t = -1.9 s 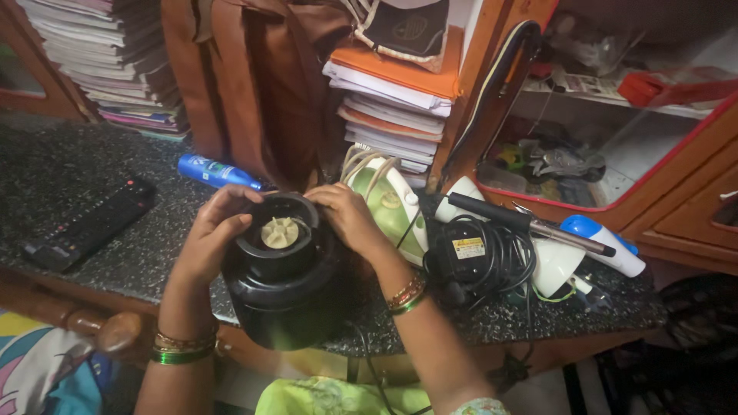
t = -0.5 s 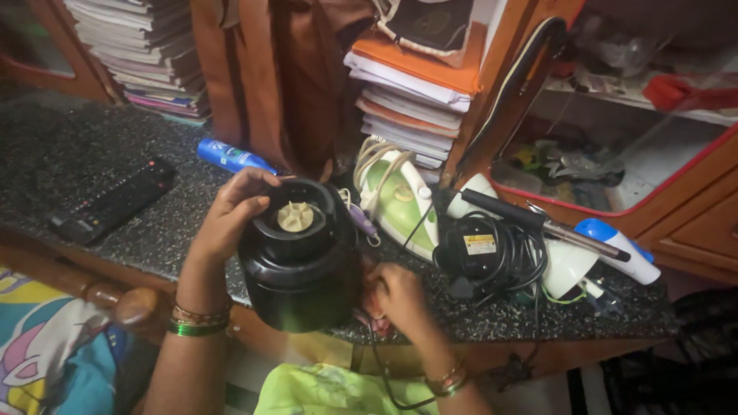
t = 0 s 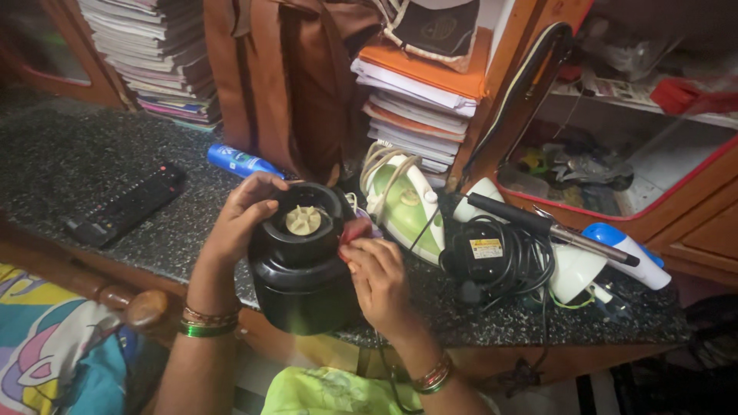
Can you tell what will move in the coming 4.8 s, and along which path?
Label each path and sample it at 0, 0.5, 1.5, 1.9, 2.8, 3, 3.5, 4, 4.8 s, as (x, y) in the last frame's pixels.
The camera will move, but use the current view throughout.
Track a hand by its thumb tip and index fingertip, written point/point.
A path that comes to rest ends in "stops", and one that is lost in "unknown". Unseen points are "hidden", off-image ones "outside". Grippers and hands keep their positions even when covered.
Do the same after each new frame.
red patterned cloth: (355, 234) (381, 314) (371, 302) (369, 314) (392, 345) (375, 306) (330, 305) (360, 325) (328, 310)
right hand: (353, 261)/(345, 246) (389, 283)/(382, 272) (378, 318)/(371, 318) (373, 314)/(367, 314) (398, 374)/(398, 365) (383, 330)/(381, 318) (341, 319)/(335, 306) (319, 334)/(313, 331) (326, 315)/(320, 307)

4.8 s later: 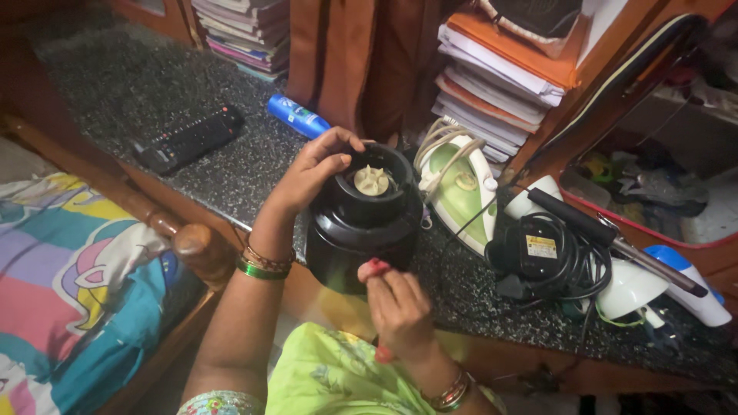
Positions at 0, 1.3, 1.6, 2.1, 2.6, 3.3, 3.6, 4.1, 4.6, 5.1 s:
red patterned cloth: (376, 277) (393, 302) (369, 260) (363, 285) (360, 286) (332, 256) (392, 299) (360, 237) (416, 284) (356, 227)
right hand: (373, 282)/(368, 272) (349, 310)/(341, 288) (372, 270)/(371, 260) (370, 295)/(368, 292) (361, 294)/(358, 289) (344, 283)/(338, 254) (323, 282)/(318, 258) (358, 244)/(361, 229) (429, 224)/(432, 220) (351, 241)/(353, 230)

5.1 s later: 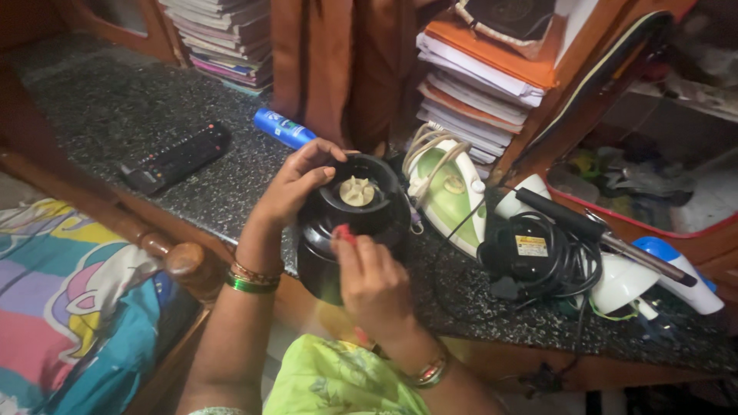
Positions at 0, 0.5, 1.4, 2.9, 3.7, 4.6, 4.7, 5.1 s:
black mixer grinder base: (352, 233) (353, 235) (349, 234) (368, 245) (328, 232) (321, 233) (320, 231) (315, 230)
red patterned cloth: (345, 239) (339, 279) (348, 293) (402, 331) (469, 273) (348, 306) (360, 287) (344, 225)
left hand: (331, 173)/(340, 160) (331, 172)/(340, 162) (332, 172)/(341, 165) (403, 214)/(382, 163) (344, 211)/(354, 168) (344, 173)/(334, 160) (339, 165)/(332, 153) (326, 149)/(331, 145)
right hand: (340, 252)/(341, 241) (350, 291)/(343, 273) (354, 303)/(345, 290) (356, 344)/(348, 336) (479, 274)/(486, 251) (354, 308)/(353, 302) (365, 288)/(366, 283) (338, 243)/(341, 227)

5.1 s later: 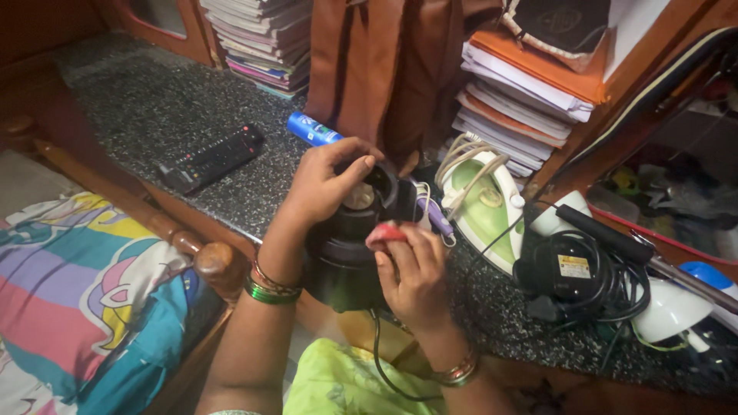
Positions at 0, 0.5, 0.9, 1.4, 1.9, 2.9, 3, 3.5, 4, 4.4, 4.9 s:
red patterned cloth: (385, 236) (381, 234) (400, 255) (376, 254) (408, 209) (412, 190) (412, 188) (419, 200) (415, 206) (424, 230) (392, 286)
left hand: (372, 159)/(376, 155) (342, 153)/(356, 160) (343, 157)/(356, 160) (343, 158)/(354, 160) (338, 156)/(348, 160) (333, 161)/(344, 164) stops
right hand: (378, 254)/(382, 239) (379, 245)/(378, 243) (393, 263)/(397, 265) (376, 265)/(384, 258) (416, 218)/(413, 208) (418, 188)/(412, 192) (416, 193)/(412, 188) (414, 203)/(415, 191) (413, 216)/(412, 205) (415, 216)/(415, 206) (385, 262)/(392, 236)

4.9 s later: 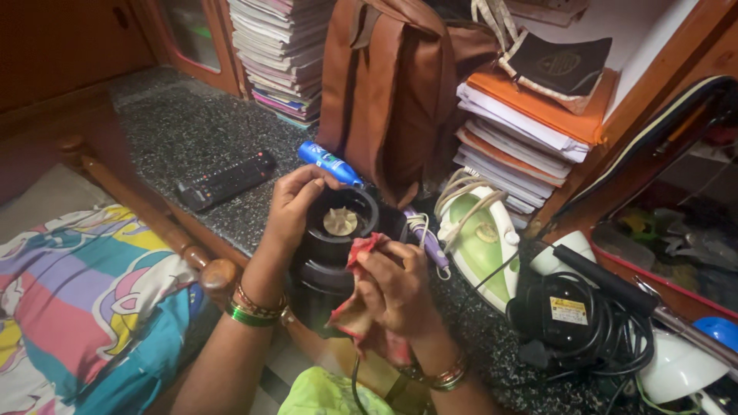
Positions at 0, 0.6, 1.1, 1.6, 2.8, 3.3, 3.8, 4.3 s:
red patterned cloth: (364, 303) (345, 296) (345, 282) (343, 281) (340, 294) (343, 296) (350, 294) (356, 279)
left hand: (322, 182)/(334, 186) (321, 179)/(333, 186) (322, 179)/(334, 185) (319, 180)/(331, 185) (336, 219)/(347, 217) (333, 225)/(332, 227) (340, 218)/(341, 227) (342, 226)/(345, 228)
right hand: (362, 280)/(366, 254) (341, 233)/(346, 223) (357, 241)/(360, 224) (354, 240)/(356, 223) (354, 267)/(354, 245) (356, 267)/(358, 249) (358, 285)/(362, 259) (358, 316)/(365, 282)

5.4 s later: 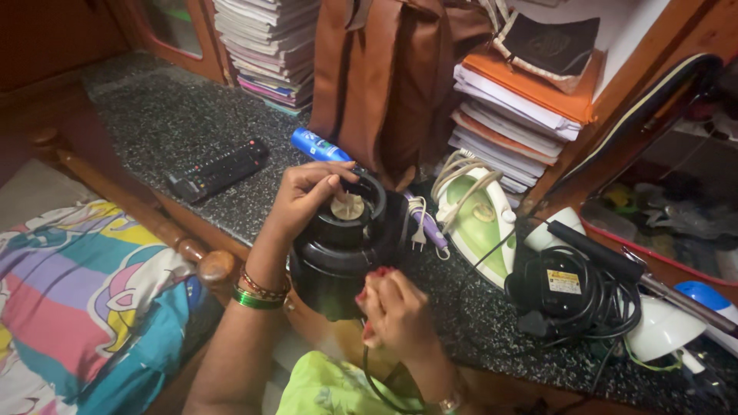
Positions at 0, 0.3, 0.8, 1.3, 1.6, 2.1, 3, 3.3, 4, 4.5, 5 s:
red patterned cloth: (370, 297) (405, 304) (382, 309) (397, 271) (397, 263) (399, 264) (399, 263) (401, 266) (400, 236) (378, 227) (378, 274)
left hand: (335, 181)/(343, 197) (333, 172)/(341, 188) (333, 174)/(345, 183) (338, 174)/(349, 182) (337, 173)/(349, 181) (334, 171)/(347, 185) (337, 168)/(345, 186) (337, 170)/(350, 180) (337, 166)/(346, 183) (333, 166)/(347, 177) (329, 166)/(342, 177)
right hand: (370, 290)/(371, 282) (415, 266)/(416, 260) (381, 246)/(379, 236) (371, 217)/(364, 211) (359, 210)/(360, 209) (347, 231)/(360, 223) (346, 232)/(362, 208) (345, 236)/(354, 215) (425, 194)/(408, 203) (386, 248)/(374, 229) (393, 272)/(384, 266)

